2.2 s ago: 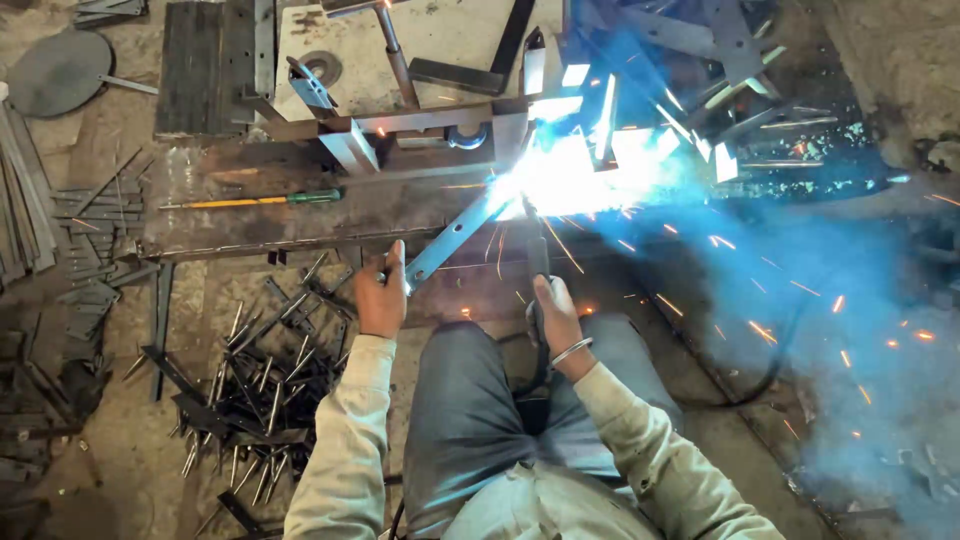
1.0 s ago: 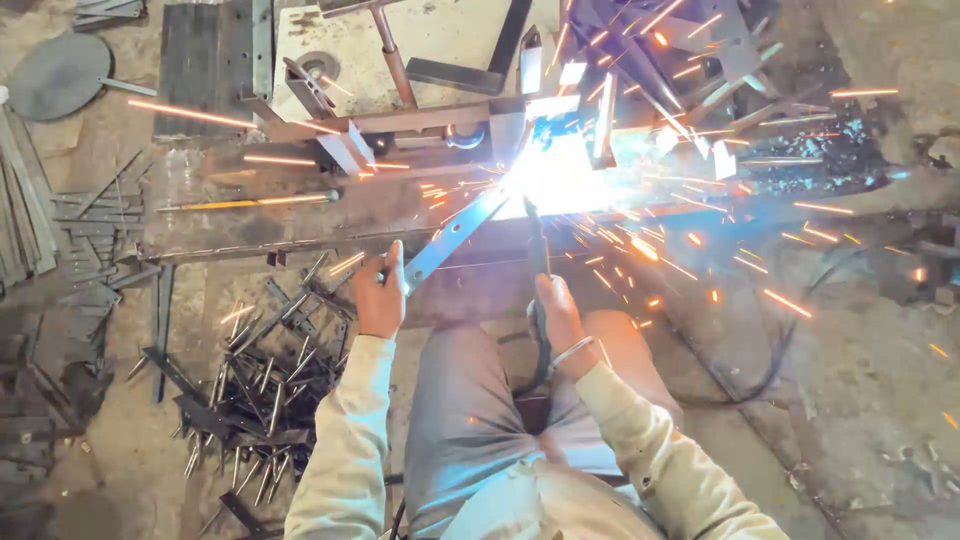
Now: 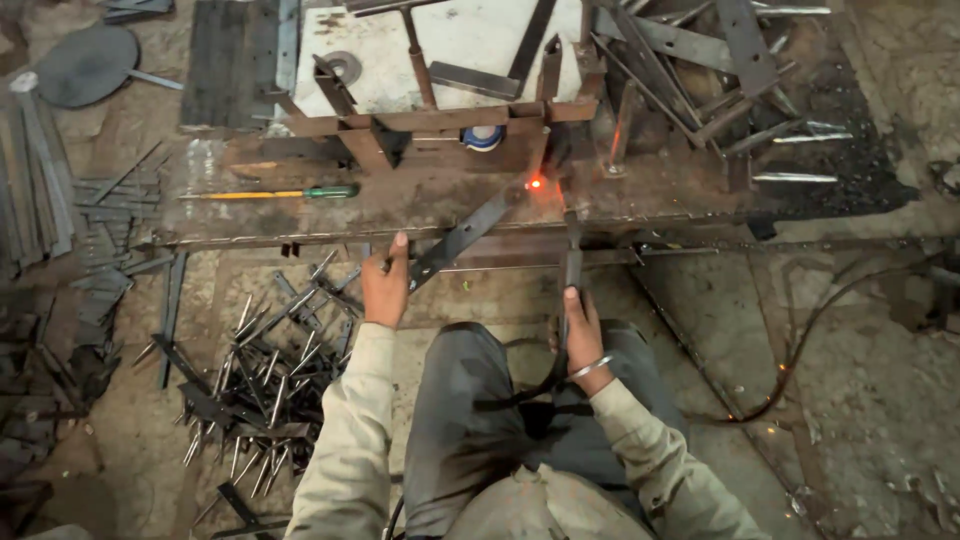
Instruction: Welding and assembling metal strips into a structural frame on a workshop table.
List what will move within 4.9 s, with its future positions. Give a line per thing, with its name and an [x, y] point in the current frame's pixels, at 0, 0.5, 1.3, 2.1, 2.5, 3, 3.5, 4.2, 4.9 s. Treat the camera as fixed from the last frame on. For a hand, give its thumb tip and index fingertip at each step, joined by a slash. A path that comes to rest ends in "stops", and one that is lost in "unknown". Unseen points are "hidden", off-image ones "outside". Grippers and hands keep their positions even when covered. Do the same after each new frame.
welding torch: [571, 278] [545, 290] [561, 305] [559, 297] [548, 309] [535, 320] [532, 315] [533, 316] [526, 309]
left hand: [403, 239]/[400, 273] [400, 237]/[404, 263] [344, 398]/[341, 415] [262, 475]/[280, 479] [272, 413]/[245, 432] [381, 426]/[369, 434] [381, 414]/[368, 420] [378, 415]/[362, 423] [429, 274]/[421, 266]
right hand: [573, 291]/[561, 295] [537, 327]/[540, 327] [539, 322]/[548, 323] [538, 319]/[549, 323] [529, 335]/[536, 339] [518, 345]/[527, 345] [517, 343]/[525, 341] [519, 344]/[525, 340] [513, 339]/[521, 338]

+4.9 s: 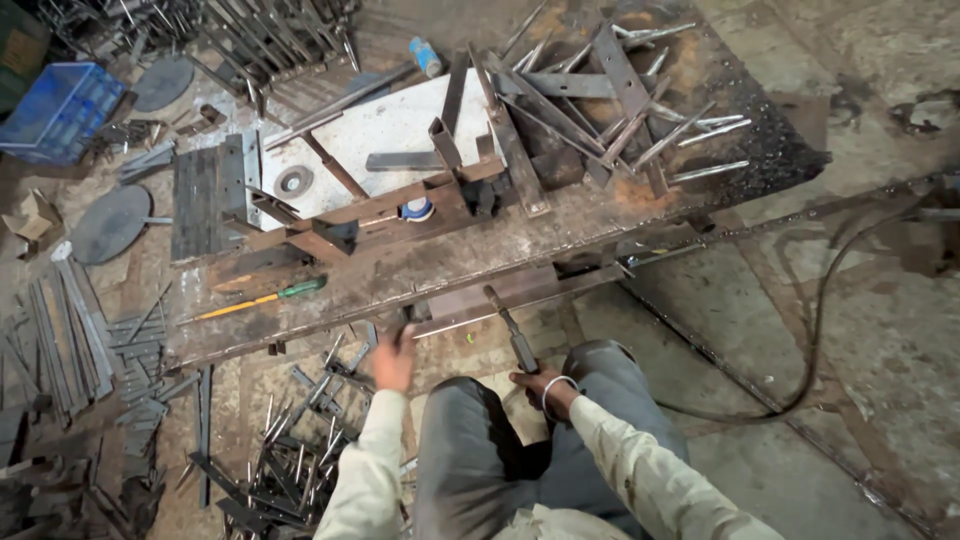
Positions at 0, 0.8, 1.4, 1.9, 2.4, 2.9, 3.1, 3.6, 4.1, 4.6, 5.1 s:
flat metal strip with end pins: [514, 156] [510, 133] [515, 218] [440, 276] [431, 272] [426, 275] [422, 276] [426, 269] [432, 284] [491, 335] [432, 256]
left hand: [411, 330]/[405, 324] [539, 171]/[513, 161] [472, 244]/[484, 263] [352, 259]/[358, 277] [351, 263]/[347, 263] [499, 224]/[463, 212] [508, 212]/[478, 200] [503, 219]/[491, 226] [465, 250]/[469, 252] [459, 283]/[467, 323] [369, 232]/[353, 264]

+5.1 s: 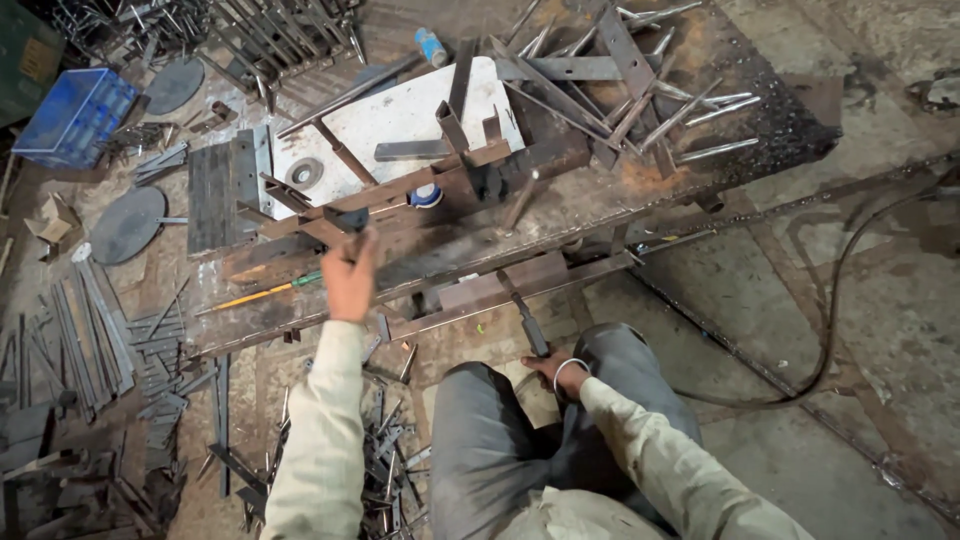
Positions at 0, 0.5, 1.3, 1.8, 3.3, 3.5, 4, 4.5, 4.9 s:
left hand: [376, 235]/[361, 267] [339, 252]/[346, 272] [339, 254]/[348, 286] [339, 255]/[351, 273] stops

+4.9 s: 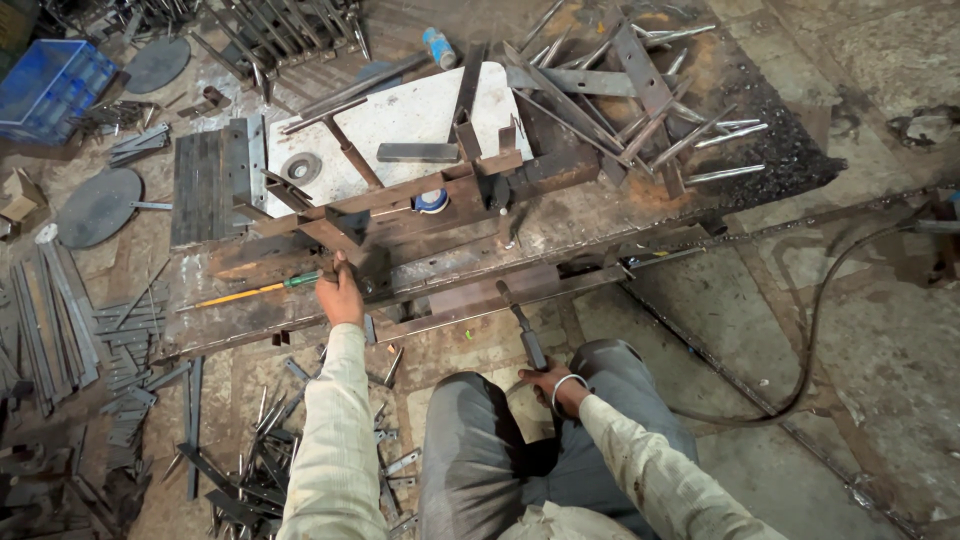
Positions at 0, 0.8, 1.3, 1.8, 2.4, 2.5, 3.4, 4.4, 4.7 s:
welding torch: [528, 337] [528, 339] [530, 333] [525, 338] [528, 337] [528, 330] [473, 381] [516, 344] [516, 339]
left hand: [341, 253]/[349, 272] [341, 254]/[349, 270] [344, 250]/[351, 269] [345, 249]/[350, 265] [347, 250]/[354, 264] [345, 250]/[354, 268] [356, 246]/[361, 263] [358, 241]/[360, 262] [357, 242]/[361, 255]
right hand: [519, 373]/[527, 369] [519, 373]/[528, 370] [521, 371]/[529, 366] [520, 373]/[530, 368] [521, 371]/[530, 366] [520, 367]/[532, 371] [500, 416]/[500, 385] [525, 373]/[528, 362] [526, 370]/[531, 364]

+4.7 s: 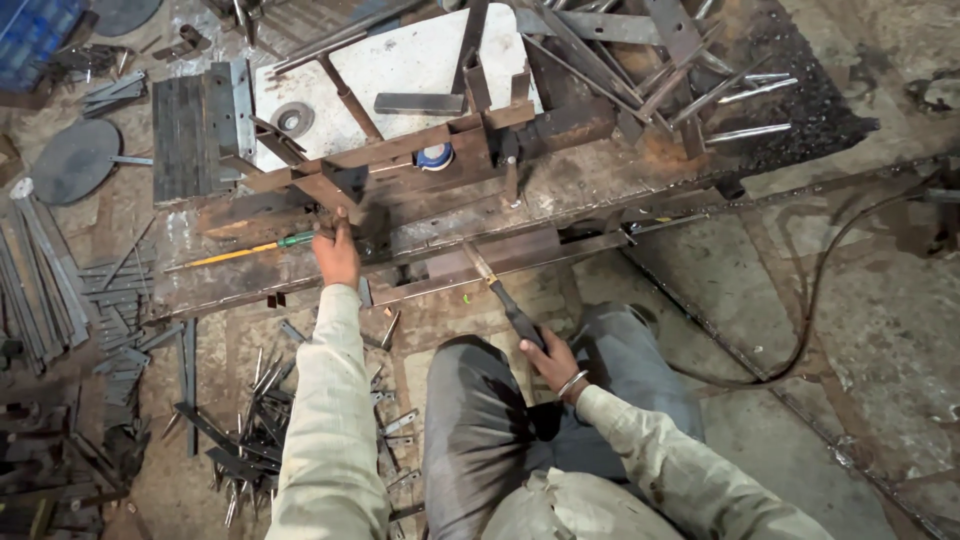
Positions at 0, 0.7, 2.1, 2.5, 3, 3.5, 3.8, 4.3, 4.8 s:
welding torch: [511, 310] [515, 310] [516, 302] [517, 302] [514, 302] [532, 291] stops
left hand: [342, 210]/[347, 224] [342, 212]/[347, 233] [339, 211]/[346, 230] [345, 219]/[350, 234] [355, 244]/[360, 268] [377, 233]/[366, 259] [390, 239]/[374, 265] [403, 252]/[380, 278] [408, 262]/[385, 285]
right hand: [522, 343]/[527, 336] [523, 342]/[533, 325] [526, 331]/[522, 320] [526, 330]/[523, 322] [525, 327]/[521, 317] [537, 315]/[534, 327] [537, 316]/[534, 320] [534, 311]/[532, 311] [532, 310]/[532, 312]

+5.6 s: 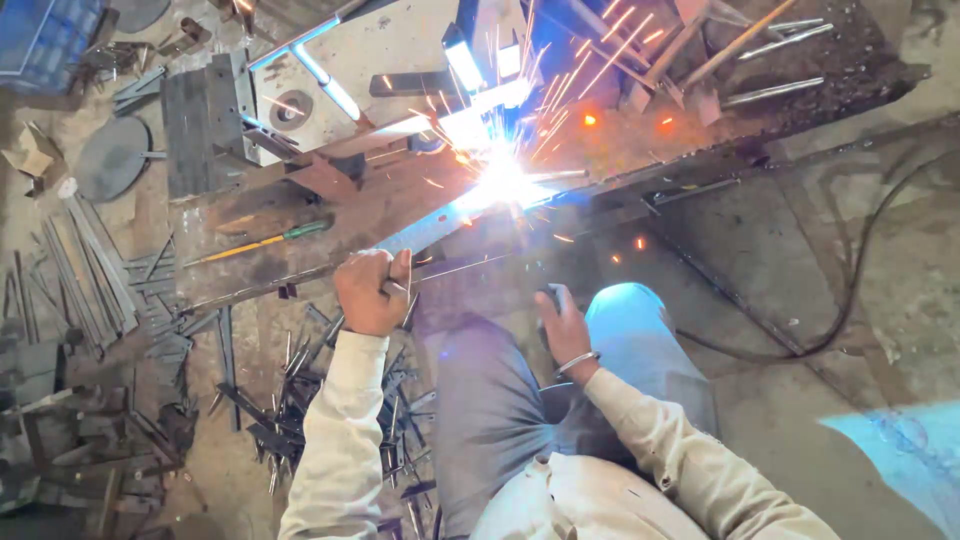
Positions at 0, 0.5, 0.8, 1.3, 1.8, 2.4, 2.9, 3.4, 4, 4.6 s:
welding torch: [538, 270] [541, 270] [540, 270] [540, 269] [543, 268] [543, 270] [544, 269] [561, 265] [554, 269] [512, 291]
flat metal strip with end pins: [438, 224] [440, 221] [439, 219] [434, 215] [434, 215] [433, 218] [435, 215] [424, 223] [468, 209] [468, 209]
left hand: [400, 257]/[383, 281] [395, 245]/[379, 269] [393, 241]/[377, 265] [388, 231]/[370, 257] [381, 226]/[363, 254] [378, 226]/[368, 248] [369, 221]/[356, 252] [344, 214]/[352, 242] [397, 216]/[380, 221] [478, 298]/[483, 296]
right hand: [539, 295]/[543, 289] [542, 296]/[545, 292] [542, 295]/[544, 292] [542, 293]/[541, 294] [544, 294]/[544, 292] [544, 295]/[543, 293] [545, 293]/[546, 291] [563, 294]/[558, 295] [566, 302]/[561, 298] [527, 315]/[534, 312]

